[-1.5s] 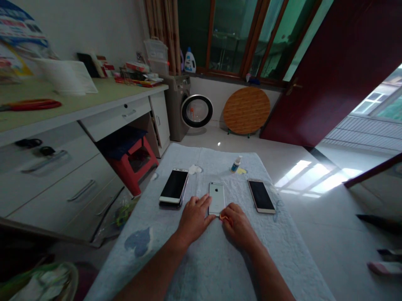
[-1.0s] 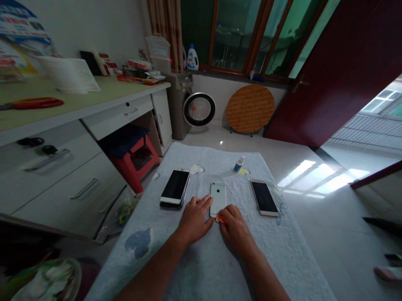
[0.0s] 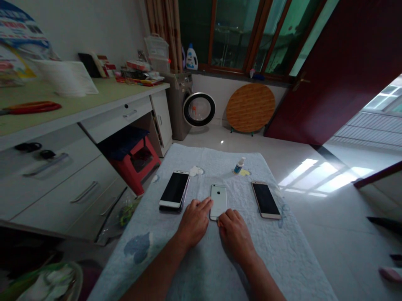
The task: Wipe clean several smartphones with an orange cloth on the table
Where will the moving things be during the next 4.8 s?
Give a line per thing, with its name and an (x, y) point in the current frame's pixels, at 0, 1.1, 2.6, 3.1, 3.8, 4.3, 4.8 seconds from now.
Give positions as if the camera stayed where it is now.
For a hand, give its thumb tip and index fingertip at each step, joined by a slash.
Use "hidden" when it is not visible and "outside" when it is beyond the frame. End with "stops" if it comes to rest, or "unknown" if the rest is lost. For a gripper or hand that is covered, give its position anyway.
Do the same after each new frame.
orange cloth: (219, 222) (218, 226) (226, 189) (211, 184) (208, 215) (222, 223) (225, 218)
left hand: (205, 216)/(214, 202) (207, 215)/(214, 201) (214, 220)/(216, 202) (214, 219)/(216, 202) (208, 218)/(210, 194) (215, 219)/(215, 202) (208, 214)/(215, 202)
right hand: (222, 222)/(218, 226) (222, 224)/(218, 227) (227, 188)/(224, 188) (214, 182)/(210, 183) (213, 215)/(206, 213) (226, 223)/(221, 225) (217, 221)/(213, 226)

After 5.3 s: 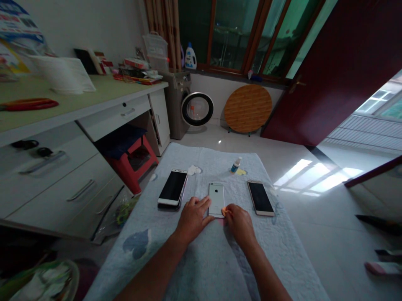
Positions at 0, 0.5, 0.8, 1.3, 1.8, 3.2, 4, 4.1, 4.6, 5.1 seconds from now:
orange cloth: (224, 212) (222, 186) (214, 181) (204, 191) (210, 208) (227, 219) (242, 222) (241, 219) (247, 225) (247, 225)
left hand: (213, 217)/(213, 200) (212, 217)/(213, 200) (212, 217)/(213, 200) (211, 214)/(206, 194) (210, 215)/(210, 197) (213, 217)/(211, 198) (213, 216)/(210, 199) (212, 215)/(209, 200) (210, 217)/(211, 203) (210, 216)/(212, 203)
right hand: (228, 212)/(224, 214) (224, 184)/(223, 186) (216, 180)/(214, 182) (206, 192)/(204, 194) (215, 210)/(210, 213) (229, 219)/(225, 221) (244, 212)/(241, 213) (237, 211)/(234, 210) (221, 209)/(221, 200) (218, 199)/(216, 195)

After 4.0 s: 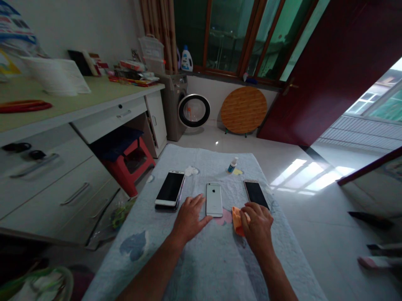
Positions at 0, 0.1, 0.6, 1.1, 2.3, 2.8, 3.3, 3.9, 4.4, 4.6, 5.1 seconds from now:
orange cloth: (238, 220) (237, 216) (243, 222) (243, 222) (243, 222) (243, 222) (243, 222) (243, 222) (229, 206) (224, 196) (221, 195)
silver iPhone with black front: (214, 200) (214, 200) (214, 200) (211, 196) (210, 198) (247, 193) (255, 194) stops
left hand: (210, 216)/(207, 199) (209, 215)/(206, 200) (207, 216)/(208, 203) (207, 215)/(209, 202) (197, 207)/(205, 196) (197, 207)/(203, 194) (199, 208)/(204, 198) (200, 209)/(206, 200) (183, 195)/(183, 184) (179, 192)/(170, 182) (177, 193)/(166, 182)
right hand: (240, 211)/(238, 212) (233, 210)/(231, 209) (217, 208)/(218, 200) (214, 199)/(213, 194) (208, 208)/(215, 195) (244, 200)/(252, 189) (253, 199)/(261, 192) (246, 212)/(245, 200) (231, 207)/(224, 205) (225, 201)/(221, 192) (222, 194)/(218, 195)

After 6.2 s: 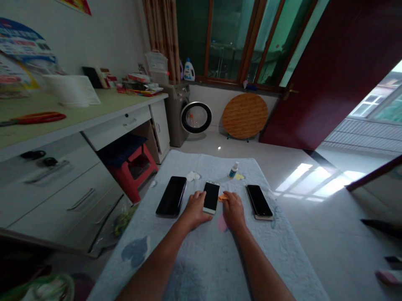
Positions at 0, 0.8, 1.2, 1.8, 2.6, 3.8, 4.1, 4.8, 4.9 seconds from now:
orange cloth: (222, 197) (214, 186) (213, 200) (214, 184) (207, 204) (212, 182) (219, 186) (220, 204) (219, 196)
right hand: (227, 200)/(222, 194) (216, 187)/(213, 186) (216, 203)/(212, 204) (215, 185)/(213, 186) (209, 208)/(206, 208) (214, 182)/(212, 184) (220, 187)/(218, 187) (221, 205)/(218, 207) (220, 198)/(218, 198)

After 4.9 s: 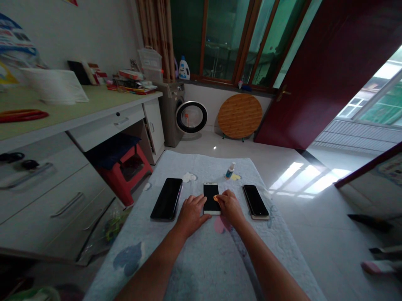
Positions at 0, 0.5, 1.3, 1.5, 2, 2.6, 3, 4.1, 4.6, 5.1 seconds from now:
orange cloth: (216, 197) (206, 184) (206, 209) (208, 200) (214, 185) (221, 214) (219, 199) (209, 182) (211, 182) (219, 192)
right hand: (217, 198)/(214, 199) (207, 183)/(207, 185) (207, 214)/(205, 215) (209, 199)/(206, 201) (216, 186)/(213, 186) (224, 216)/(218, 217) (222, 200)/(218, 200) (211, 182)/(208, 183) (213, 181)/(211, 183) (222, 192)/(220, 195)

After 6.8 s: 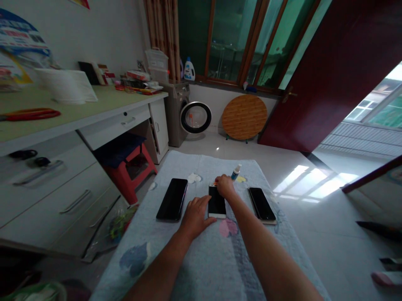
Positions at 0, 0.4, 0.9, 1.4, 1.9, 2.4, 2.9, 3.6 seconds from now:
orange cloth: (216, 183) hidden hidden hidden (221, 219) (223, 218) (225, 217) (222, 202)
left hand: (215, 218)/(212, 197) (214, 218)/(209, 192) (213, 218)/(202, 187) (208, 215)/(205, 188) (208, 208)/(213, 200) (209, 209)/(213, 200) (210, 209)/(214, 200) (214, 219)/(214, 200)
right hand: (219, 182)/(216, 182) (209, 184)/(208, 185) (208, 202)/(208, 204) (209, 216)/(207, 222) (225, 219)/(221, 220) (211, 216)/(209, 218) (230, 217)/(226, 217) (223, 202)/(220, 204)

